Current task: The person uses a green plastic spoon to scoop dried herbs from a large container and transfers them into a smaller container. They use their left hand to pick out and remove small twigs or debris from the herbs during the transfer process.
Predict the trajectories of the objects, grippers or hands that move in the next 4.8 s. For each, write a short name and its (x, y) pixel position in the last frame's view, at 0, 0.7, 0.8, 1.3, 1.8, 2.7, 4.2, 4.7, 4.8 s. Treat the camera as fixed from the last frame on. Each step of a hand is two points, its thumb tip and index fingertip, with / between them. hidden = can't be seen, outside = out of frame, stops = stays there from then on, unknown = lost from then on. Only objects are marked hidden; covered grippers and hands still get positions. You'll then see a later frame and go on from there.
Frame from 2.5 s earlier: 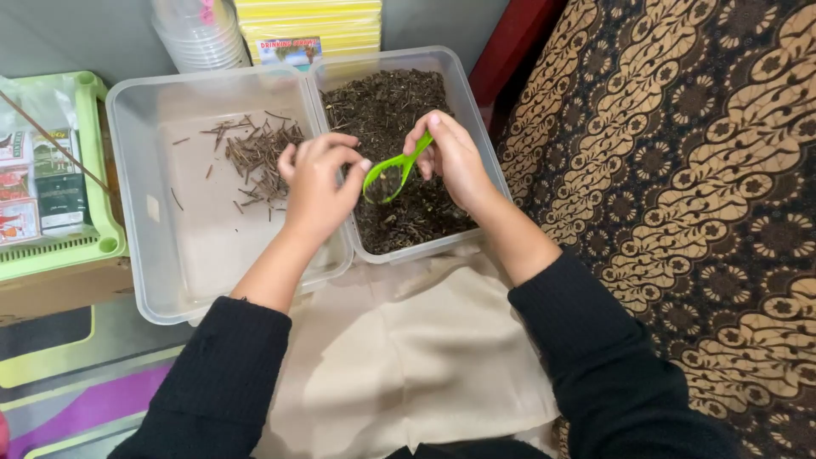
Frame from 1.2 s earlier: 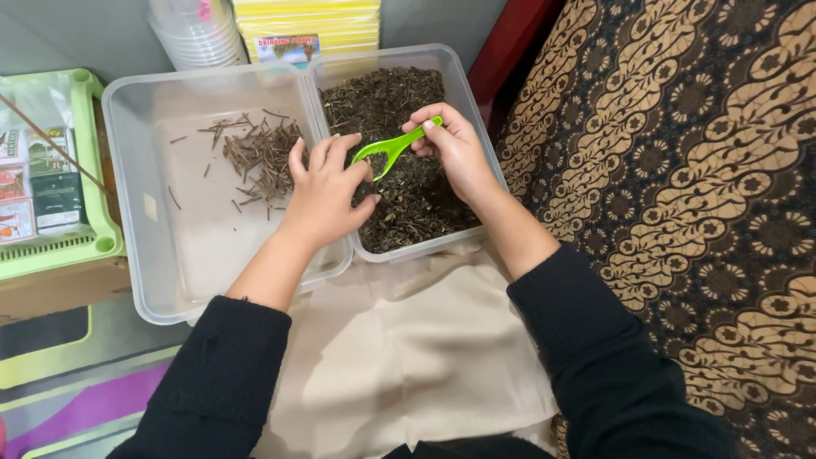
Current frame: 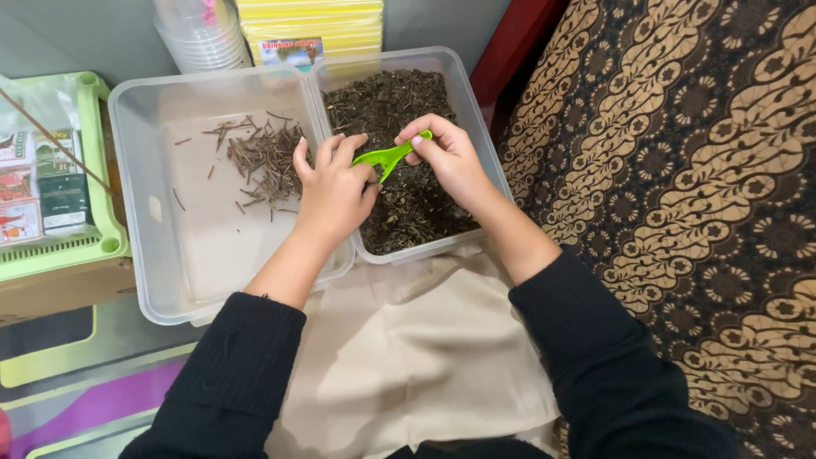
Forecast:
green plastic spoon: (391, 156) (398, 135) (396, 127) (431, 105) (434, 125) (439, 153) (427, 145) stops
left hand: (374, 190)/(366, 185) (368, 174)/(369, 171) (366, 169)/(368, 164) (273, 137)/(274, 129) (283, 136)/(266, 115) (346, 157)/(350, 142) (375, 174)/(377, 158) (373, 175)/(377, 158) (378, 181)/(376, 162)
right hand: (413, 137)/(401, 132) (414, 139)/(399, 136) (418, 137)/(395, 142) (449, 116)/(422, 111) (445, 123)/(432, 116) (438, 126)/(430, 134) (459, 104)/(446, 110) stops

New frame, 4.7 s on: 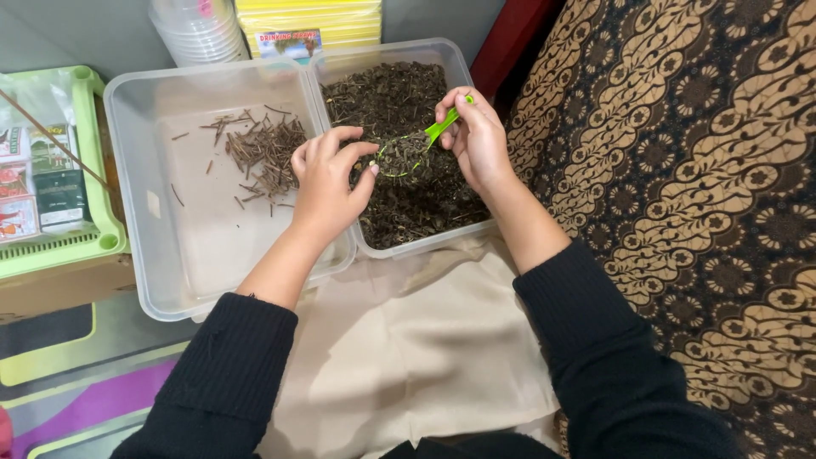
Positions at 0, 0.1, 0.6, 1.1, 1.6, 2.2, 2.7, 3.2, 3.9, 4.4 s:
left hand: (373, 168)/(376, 151) (378, 174)/(376, 154) (379, 181)/(376, 166) (380, 181)/(382, 175) (380, 177)/(377, 175) (383, 171)/(374, 174) (358, 153)/(360, 151) (300, 153)/(309, 148) (371, 133)/(366, 110) (316, 129)/(314, 119)
right hand: (461, 95)/(448, 100) (459, 95)/(448, 100) (459, 96)/(447, 100) (457, 96)/(446, 101) (457, 97)/(445, 101) (456, 97)/(444, 101) (439, 99)/(429, 107) (444, 97)/(425, 102) (459, 100)/(440, 112) (468, 102)/(451, 108)

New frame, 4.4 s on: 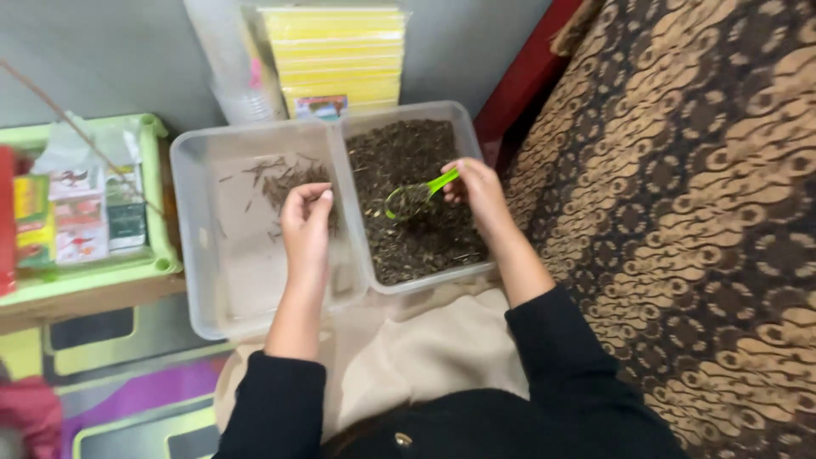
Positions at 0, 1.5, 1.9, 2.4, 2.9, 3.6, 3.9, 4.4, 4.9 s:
green plastic spoon: (427, 190) (417, 157) (414, 164) (401, 178) (400, 165) (414, 157) (416, 163) (414, 170) (409, 171)
left hand: (327, 195)/(325, 186) (352, 168)/(372, 150) (355, 174)/(377, 153) (378, 186)/(378, 182) (346, 165)/(349, 163) (339, 163)/(331, 150) (370, 177)/(371, 171) (382, 193)/(381, 186) (382, 190)/(381, 189)
right hand: (458, 163)/(444, 167) (459, 121)/(436, 132) (455, 126)/(433, 137) (428, 132)/(412, 148) (432, 127)/(412, 139) (457, 117)/(432, 131) (459, 119)/(431, 137) (446, 120)/(423, 143) (440, 122)/(417, 144)

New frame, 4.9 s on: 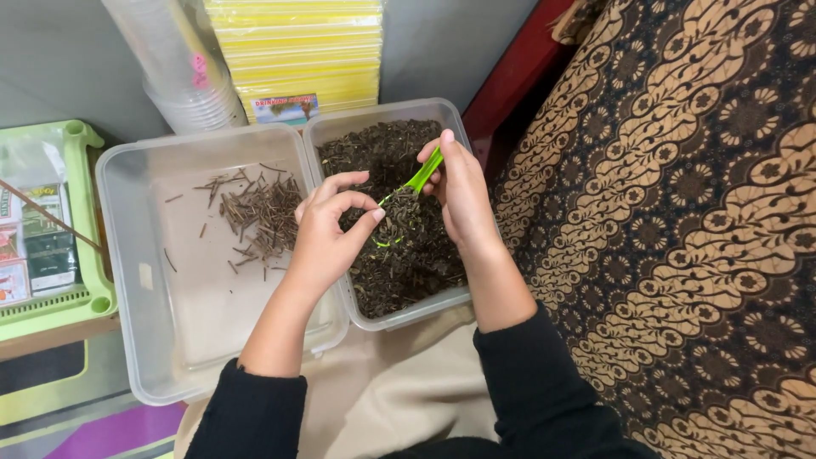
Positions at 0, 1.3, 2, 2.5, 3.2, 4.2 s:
left hand: (379, 211)/(377, 210) (366, 200)/(368, 204) (389, 222)/(384, 186) (394, 225)/(386, 199) (373, 206)/(379, 191) (375, 209)/(378, 206)

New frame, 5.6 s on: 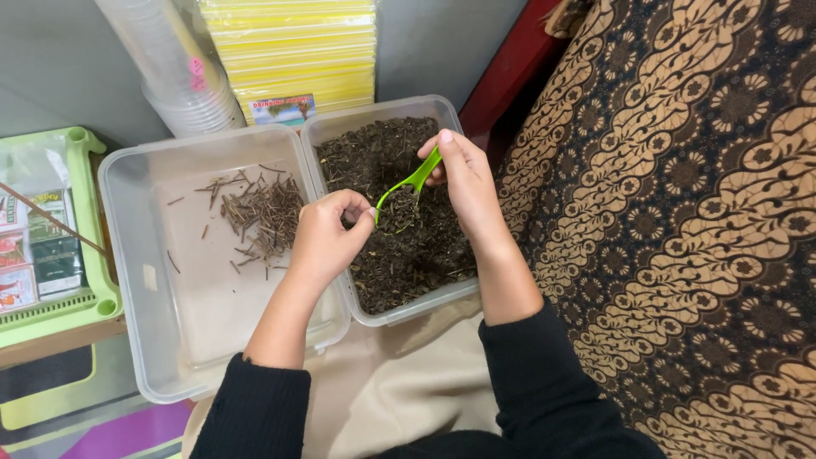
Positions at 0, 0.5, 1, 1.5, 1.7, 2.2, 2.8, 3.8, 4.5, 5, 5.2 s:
green plastic spoon: (413, 180) (411, 181) (410, 180) (408, 181) (405, 184) (395, 188) (406, 182) (401, 158) (447, 144) (440, 152) (439, 152)
left hand: (370, 214)/(368, 216) (373, 211)/(370, 211) (326, 184)/(326, 183) (362, 199)/(364, 192) (372, 214)/(367, 199) (360, 218)/(358, 207) (362, 210)/(360, 198) (289, 186)/(292, 174) (367, 203)/(331, 168) (390, 218)/(365, 176) (391, 218)/(366, 176)
right hand: (444, 132)/(420, 152) (443, 132)/(418, 152) (446, 133)/(420, 151) (443, 133)/(417, 152) (435, 138)/(410, 156) (417, 148)/(397, 165) (432, 142)/(413, 156) (413, 159)/(400, 151) (458, 137)/(445, 129) (450, 138)/(440, 137) (458, 135)/(447, 136)

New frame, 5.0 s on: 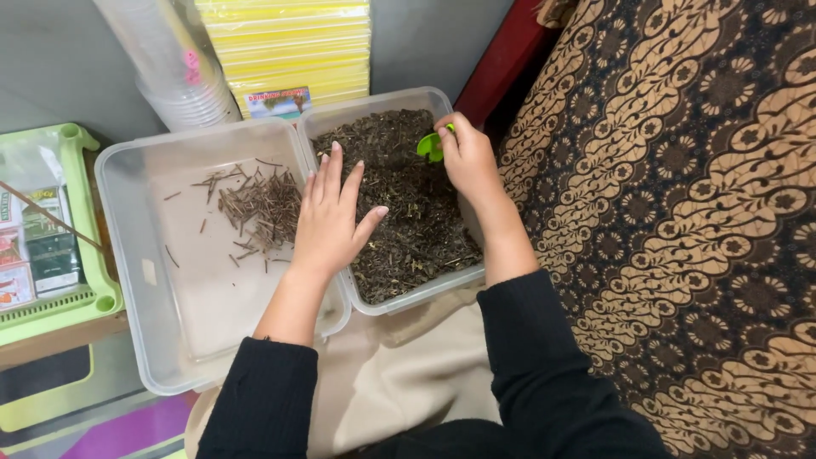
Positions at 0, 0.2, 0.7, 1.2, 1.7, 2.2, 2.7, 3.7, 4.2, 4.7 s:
green plastic spoon: (435, 143) (434, 143) (413, 146) (409, 167) (406, 169) (409, 166) (403, 167) (395, 169) (402, 165) (411, 163)
left hand: (387, 208)/(361, 167) (388, 208)/(361, 167) (365, 192)/(353, 159) (376, 201)/(369, 183) (362, 198)/(362, 192) (291, 194)/(292, 183) (373, 210)/(376, 196) (374, 212)/(375, 206) (373, 204)/(365, 198) (375, 200)/(371, 196)
right hand: (445, 129)/(435, 127) (452, 125)/(441, 127) (444, 120)/(433, 121) (431, 129)/(420, 133) (429, 131)/(418, 136) (433, 129)/(421, 135) (424, 133)/(412, 138) (415, 136)/(402, 141) (425, 130)/(411, 135) (436, 125)/(424, 131)

